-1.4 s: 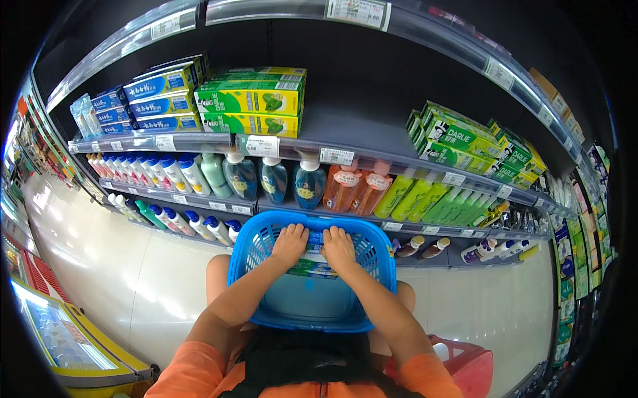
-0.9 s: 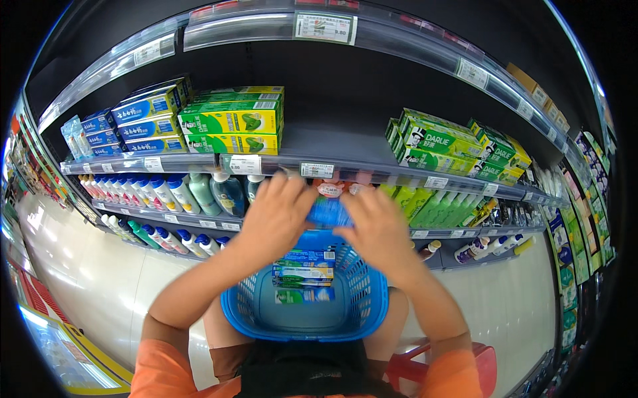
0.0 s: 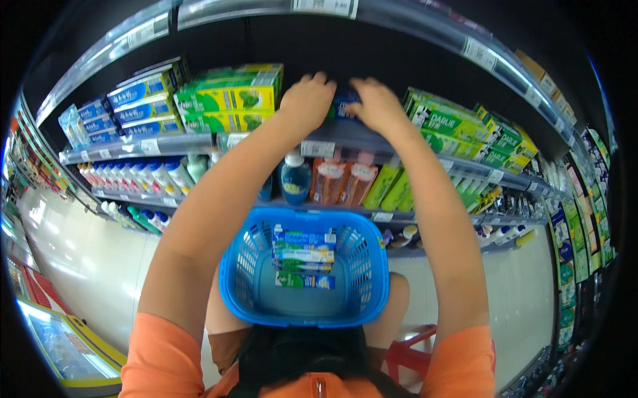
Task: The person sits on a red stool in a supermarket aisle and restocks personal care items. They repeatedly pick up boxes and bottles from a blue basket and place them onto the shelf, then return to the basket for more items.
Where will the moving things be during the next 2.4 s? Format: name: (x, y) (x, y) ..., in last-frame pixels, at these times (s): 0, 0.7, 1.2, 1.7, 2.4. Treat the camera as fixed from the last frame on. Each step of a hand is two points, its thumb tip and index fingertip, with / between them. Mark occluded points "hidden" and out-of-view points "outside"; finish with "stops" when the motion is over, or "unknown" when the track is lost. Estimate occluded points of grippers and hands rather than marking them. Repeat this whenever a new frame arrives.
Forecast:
green and blue Darlie toothpaste box: (305, 282) (307, 279) (307, 283) (308, 279) (349, 116)
left hand: (323, 101)/(333, 82) (292, 291)/(294, 278) (293, 295)/(297, 281) (300, 262)/(295, 262) (324, 116)/(326, 89)
right hand: (351, 106)/(354, 83) (320, 293)/(323, 283) (322, 295)/(323, 285) (320, 278)/(320, 274) (362, 126)/(365, 99)

